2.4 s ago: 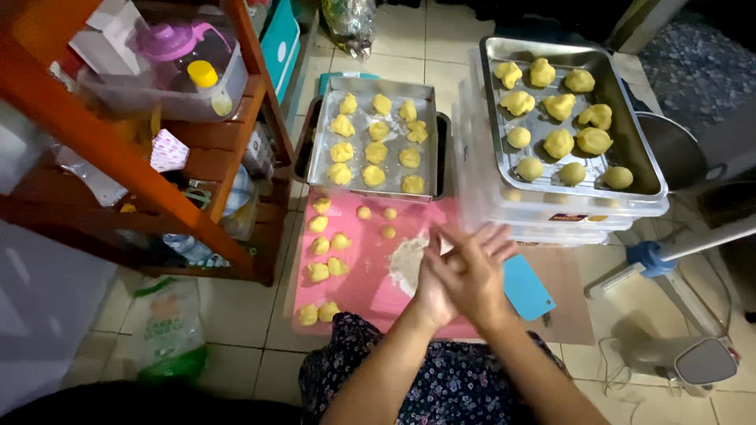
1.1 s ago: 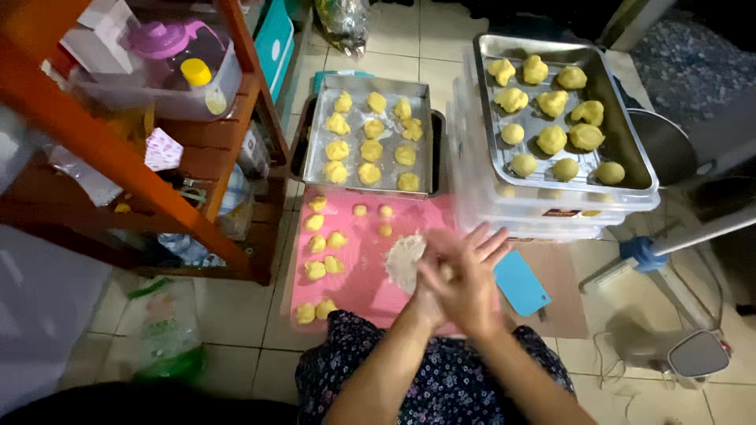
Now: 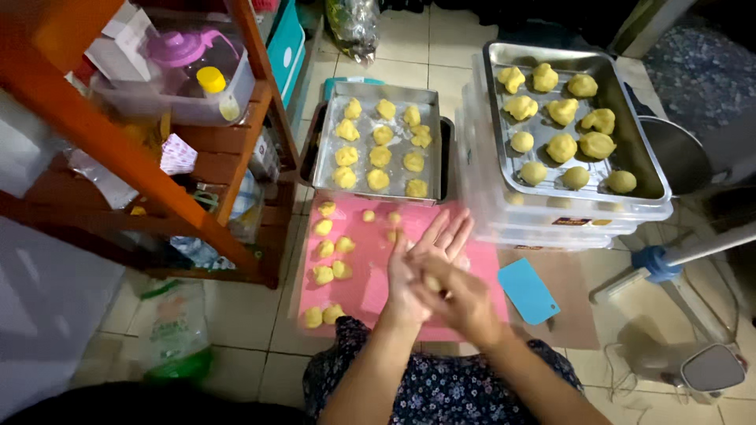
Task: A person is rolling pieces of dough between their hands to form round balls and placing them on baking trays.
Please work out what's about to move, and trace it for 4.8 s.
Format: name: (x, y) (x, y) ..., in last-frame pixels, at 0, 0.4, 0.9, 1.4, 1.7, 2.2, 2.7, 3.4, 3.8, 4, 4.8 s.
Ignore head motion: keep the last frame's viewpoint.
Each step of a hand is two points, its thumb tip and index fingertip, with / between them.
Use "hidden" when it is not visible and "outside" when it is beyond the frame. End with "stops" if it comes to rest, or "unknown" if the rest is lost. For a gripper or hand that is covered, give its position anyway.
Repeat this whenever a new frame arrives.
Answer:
small yellow dough ball: (432, 283) (447, 267) (428, 280) (428, 274) (452, 249) (457, 243) (450, 254) (454, 256) (452, 257) (450, 246) (448, 247)
left hand: (402, 221)/(448, 202) (401, 227)/(453, 211) (393, 226)/(447, 207) (385, 219)/(450, 202) (411, 227)/(423, 189) (448, 242)/(458, 239) (437, 235)/(453, 241) (444, 238)/(448, 239) (446, 240)/(456, 236) (445, 240)/(442, 221) (443, 237)/(447, 224)
right hand: (405, 283)/(413, 257) (416, 273)/(422, 250) (414, 282)/(414, 250) (424, 294)/(425, 253) (446, 267)/(450, 238) (452, 251)/(462, 222) (459, 246)/(456, 237) (461, 251)/(460, 232) (479, 249)/(469, 234) (452, 253)/(454, 233) (471, 240)/(471, 234)

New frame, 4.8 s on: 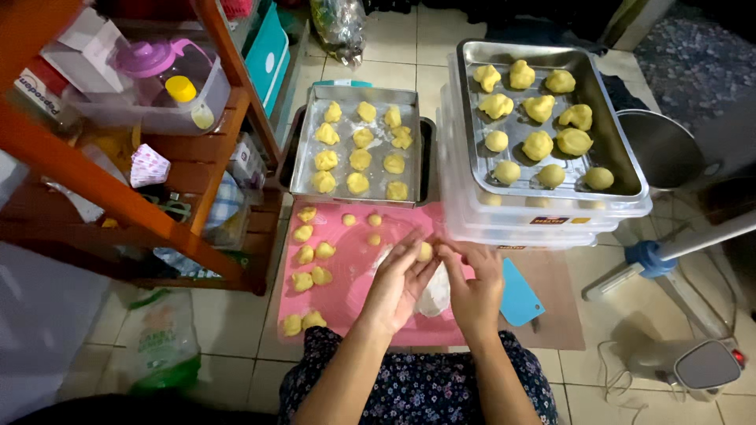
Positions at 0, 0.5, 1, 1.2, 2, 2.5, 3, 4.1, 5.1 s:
small yellow dough ball: (424, 251) (427, 252) (424, 238) (420, 252) (375, 239) (356, 233) (352, 242) stops
small yellow dough ball: (325, 250) (325, 250) (325, 250) (325, 250) (325, 250) (325, 250) hidden (344, 194) hidden
left hand: (419, 241)/(424, 228) (426, 244)/(432, 231) (404, 227)/(439, 234) (360, 204)/(376, 214) (260, 233)/(266, 221) (241, 239)/(241, 229) (249, 235)/(248, 224) (279, 202)/(291, 186) (417, 249)/(451, 244)
right hand: (445, 244)/(445, 238) (432, 249)/(434, 252) (428, 253)/(435, 232) (429, 256)/(433, 236) (426, 260)/(427, 257) (361, 241)/(364, 238) (335, 256)/(335, 252) (354, 198)/(348, 188) (415, 271)/(425, 262)

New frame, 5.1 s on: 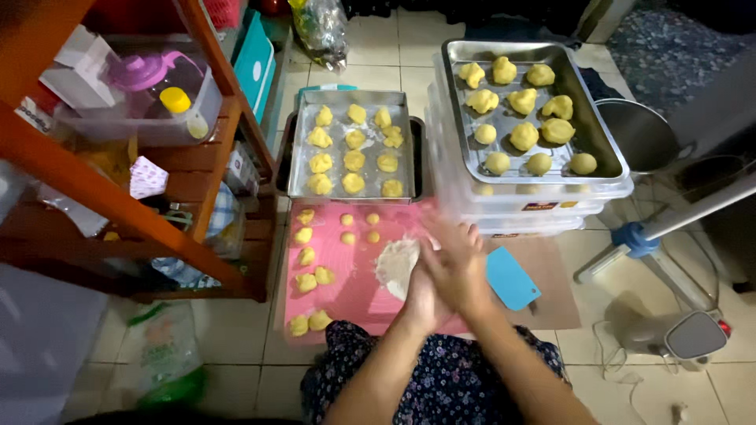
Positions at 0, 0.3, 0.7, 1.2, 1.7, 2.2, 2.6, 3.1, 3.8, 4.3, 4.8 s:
left hand: (413, 238)/(446, 231) (405, 237)/(439, 219) (417, 242)/(448, 224) (390, 233)/(434, 216) (388, 235)/(437, 216) (402, 228)/(446, 228) (417, 235)/(477, 228) (388, 236)/(435, 215) (400, 230)/(451, 218) (401, 234)/(456, 216) (409, 231)/(456, 228)
right hand: (414, 257)/(423, 249) (412, 267)/(421, 265) (388, 289)/(390, 277) (418, 287)/(415, 265) (477, 272)/(495, 235) (405, 264)/(411, 255) (421, 286)/(420, 260) (409, 292)/(413, 260) (403, 261)/(403, 248) (410, 293)/(416, 261) (416, 253)/(422, 230)

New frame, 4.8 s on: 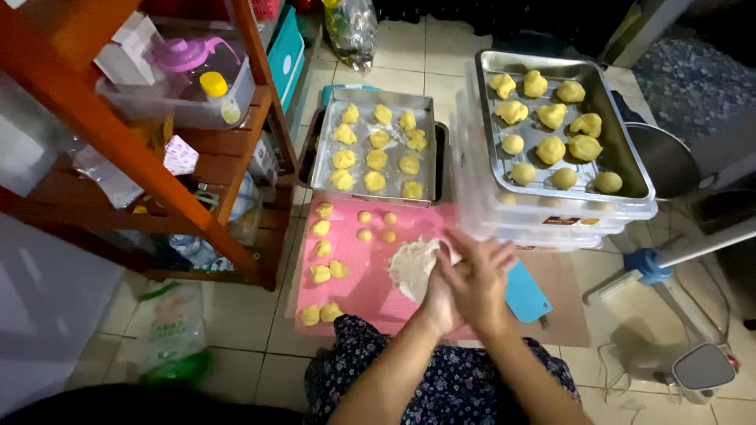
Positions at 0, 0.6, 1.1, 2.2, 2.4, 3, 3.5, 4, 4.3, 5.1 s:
small yellow dough ball: (463, 269) (461, 270) (435, 294) (456, 273) (433, 294) (436, 287) (447, 269) hidden hidden (452, 270)
left hand: (431, 236)/(478, 237) (412, 225)/(458, 229) (415, 232)/(475, 219) (414, 229)/(466, 213) (401, 233)/(446, 229) (412, 231)/(462, 220) (408, 230)/(458, 217) (400, 233)/(448, 216) (416, 236)/(459, 229) (417, 231)/(473, 223)
right hand: (438, 257)/(447, 235) (427, 269)/(431, 247) (418, 294)/(434, 260) (419, 270)/(422, 256) (411, 295)/(425, 264) (417, 279)/(430, 248) (426, 284)/(433, 262) (414, 286)/(424, 252) (444, 245)/(512, 242) (429, 292)/(436, 269)

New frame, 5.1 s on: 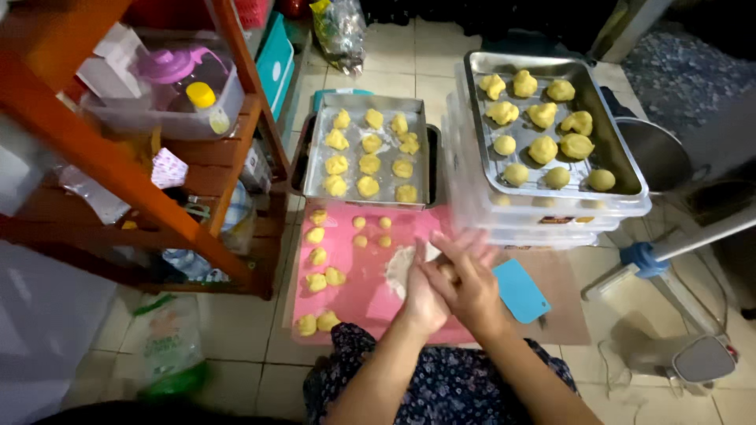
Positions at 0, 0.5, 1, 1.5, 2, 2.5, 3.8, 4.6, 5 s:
small yellow dough ball: (449, 273) (430, 308) (450, 272) (440, 274) (431, 277) (422, 279) (457, 248) (453, 249) (452, 255)
left hand: (412, 235)/(468, 225) (399, 242)/(462, 222) (413, 235)/(458, 228) (407, 234)/(461, 218) (433, 252)/(423, 239) (394, 228)/(443, 215) (442, 253)/(453, 242) (443, 246)/(444, 239) (437, 242)/(453, 244)
right hand: (426, 296)/(432, 272) (407, 293)/(418, 264) (428, 269)/(427, 248) (411, 304)/(419, 272) (408, 292)/(412, 269) (409, 306)/(416, 251) (450, 260)/(458, 228) (454, 255)/(462, 225) (462, 251)/(462, 232)

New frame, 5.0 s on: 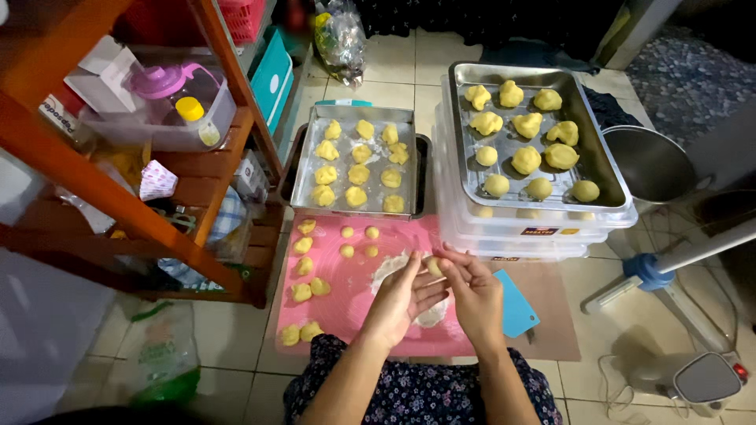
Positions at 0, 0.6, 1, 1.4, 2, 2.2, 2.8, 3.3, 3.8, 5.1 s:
left hand: (418, 253)/(436, 254) (423, 255)/(429, 244) (423, 252)/(436, 254) (426, 252)/(435, 246) (419, 248)/(438, 255) (431, 248)/(445, 260) (424, 248)/(440, 247) (432, 252)/(440, 264) stops
right hand: (442, 262)/(442, 243) (427, 266)/(431, 247) (440, 264)/(441, 252) (459, 258)/(452, 239) (441, 264)/(437, 250) (443, 265)/(437, 257) (448, 260)/(441, 251) (452, 265)/(437, 258) (449, 262)/(445, 251) (466, 260)/(458, 245)

